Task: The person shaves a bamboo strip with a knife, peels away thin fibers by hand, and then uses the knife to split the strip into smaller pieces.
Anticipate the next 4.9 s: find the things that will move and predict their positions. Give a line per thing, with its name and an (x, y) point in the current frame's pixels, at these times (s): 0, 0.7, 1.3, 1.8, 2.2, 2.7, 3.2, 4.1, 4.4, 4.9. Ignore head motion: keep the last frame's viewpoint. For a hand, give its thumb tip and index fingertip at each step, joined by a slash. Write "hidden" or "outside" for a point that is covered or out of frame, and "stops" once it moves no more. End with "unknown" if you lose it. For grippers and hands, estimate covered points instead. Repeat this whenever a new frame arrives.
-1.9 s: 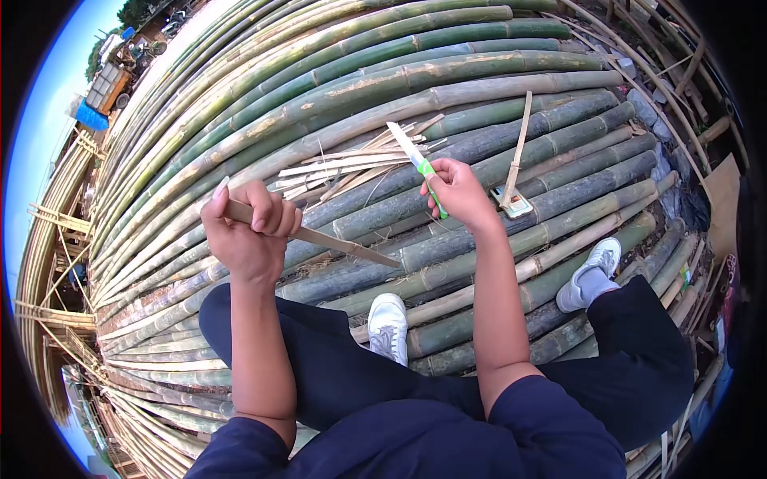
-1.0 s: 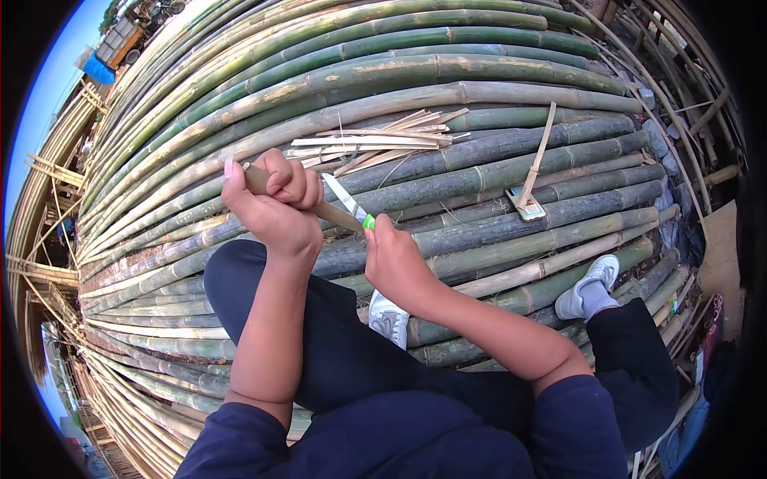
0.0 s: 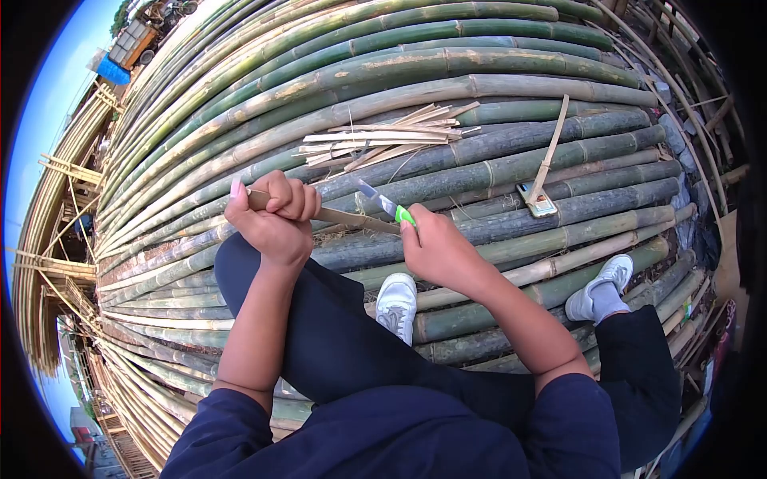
green-handled knife: (393, 210) (386, 216) (395, 206) (375, 222) (411, 242) (392, 231) (381, 228) (385, 225) (399, 219) (395, 233)
long flat bamboo strip: (330, 214) (330, 211) (322, 211) (322, 214) (333, 230) (324, 219) (324, 216) (341, 213) (336, 215) (336, 219)
left hand: (232, 180)/(272, 212) (235, 175)/(274, 208) (217, 169)/(258, 202) (218, 176)/(259, 206) (227, 183)/(274, 222) (222, 181)/(269, 214) (213, 184)/(261, 209) (229, 179)/(279, 211) (220, 184)/(273, 210) (218, 188)/(271, 213)
right hand: (406, 223)/(416, 231) (398, 226)/(406, 230) (403, 223)/(412, 228) (398, 244)/(399, 238) (422, 261)/(423, 253) (399, 249)/(404, 249) (388, 246)/(397, 248) (396, 239)/(402, 243) (403, 232)/(408, 242) (396, 240)/(402, 248)

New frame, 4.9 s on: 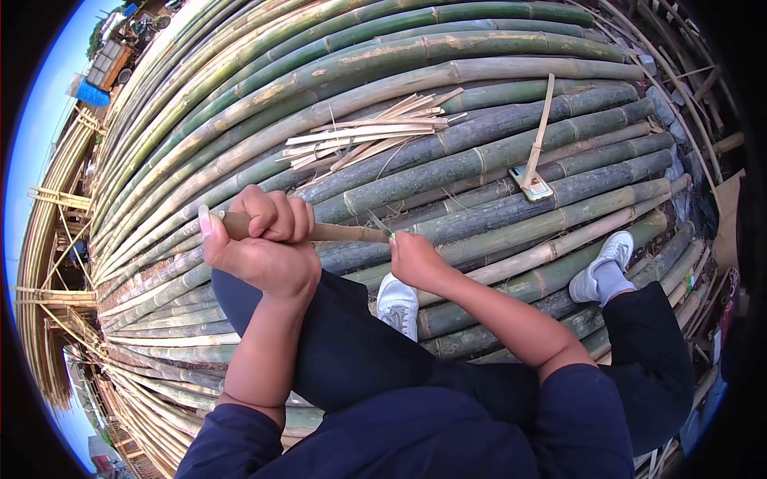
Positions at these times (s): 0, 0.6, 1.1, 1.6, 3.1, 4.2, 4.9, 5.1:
green-handled knife: (388, 232) (391, 229) (382, 232) (382, 219) (418, 179) (406, 192) (416, 229) (407, 210)
long flat bamboo strip: (322, 231) (313, 229) (311, 230) (327, 221) (407, 155) (369, 149) (365, 148) (362, 146)
left hand: (192, 213)/(252, 231) (192, 205)/(247, 227) (188, 209)/(244, 230) (202, 213)/(261, 234) (364, 73)/(373, 122) (312, 78)/(327, 115) (309, 72)/(323, 107) (308, 74)/(322, 107)
right hand: (390, 240)/(397, 248) (397, 238)/(405, 246) (388, 240)/(398, 250) (392, 227)/(403, 237) (418, 187)/(419, 198) (409, 205)/(408, 217) (416, 231)/(418, 241) (408, 223)/(411, 234)

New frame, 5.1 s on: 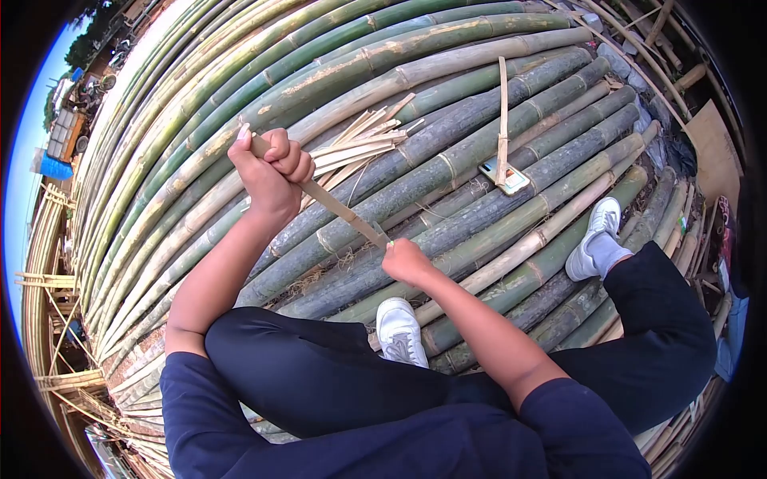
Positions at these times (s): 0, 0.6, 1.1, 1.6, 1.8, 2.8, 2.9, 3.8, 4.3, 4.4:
green-handled knife: (385, 238) (399, 253) (386, 240) (384, 223) (400, 251) (378, 239) (397, 260) (370, 229) (359, 222) (371, 252)
right hand: (389, 252)/(394, 262) (400, 262)/(408, 270) (389, 253)/(398, 264) (392, 234)/(396, 256) (403, 253)/(404, 265) (375, 247)/(376, 257) (389, 262)/(391, 272) (375, 238)/(378, 252) (364, 232)/(367, 247) (371, 256)/(376, 267)

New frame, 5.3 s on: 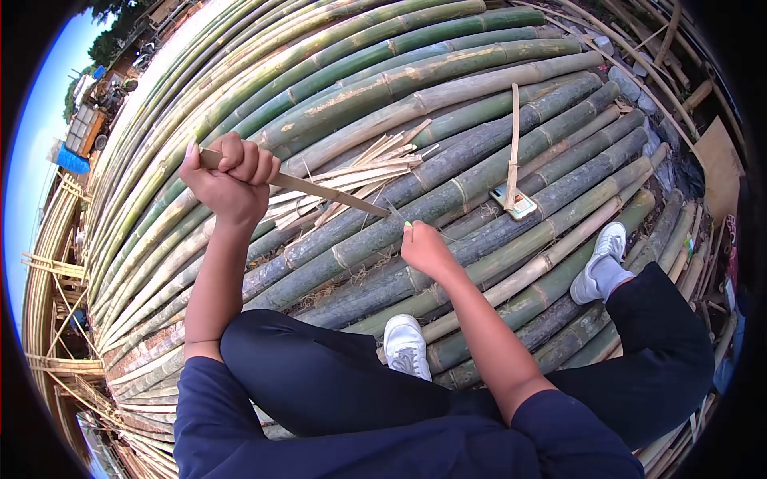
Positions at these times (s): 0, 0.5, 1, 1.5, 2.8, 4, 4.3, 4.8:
green-handled knife: (403, 220) (407, 219) (402, 209) (393, 220) (364, 224) (448, 171) (417, 195) (466, 166)
long flat bamboo strip: (296, 184) (300, 188) (295, 192) (293, 189) (316, 192) (272, 257) (281, 255) (365, 229)
left hand: (190, 140)/(223, 168) (193, 129)/(226, 168) (180, 137)/(220, 176) (167, 143)/(218, 178) (228, 149)/(278, 169) (73, 397)/(126, 369) (86, 319)/(136, 281) (139, 332)/(289, 331)
right hand: (407, 228)/(412, 235) (414, 225)/(417, 233) (409, 221)/(413, 226) (401, 227)/(402, 235) (367, 231)/(371, 242) (419, 180)/(444, 193) (408, 251)/(427, 210) (450, 206)/(469, 196)

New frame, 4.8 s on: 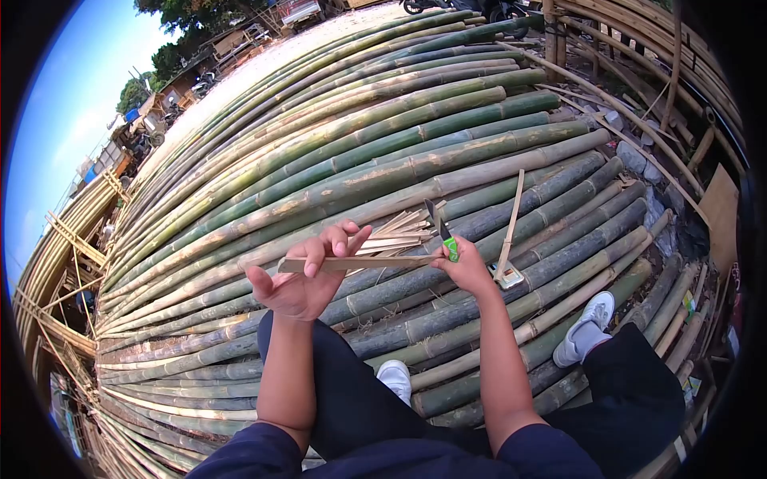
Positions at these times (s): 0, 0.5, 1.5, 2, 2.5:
green-handled knife: (446, 237) (441, 248) (379, 270) (354, 280) (378, 251)
long flat bamboo strip: (360, 262) (391, 299) (339, 311) (334, 307) (339, 321)
left hand: (246, 259)/(310, 274) (400, 281)/(415, 293) (338, 287)/(351, 279) (331, 290)/(345, 282) (338, 301)/(355, 289)
right hand: (432, 266)/(446, 259) (441, 251)/(441, 247) (380, 274)/(391, 276) (362, 282)/(378, 287) (385, 248)/(399, 258)

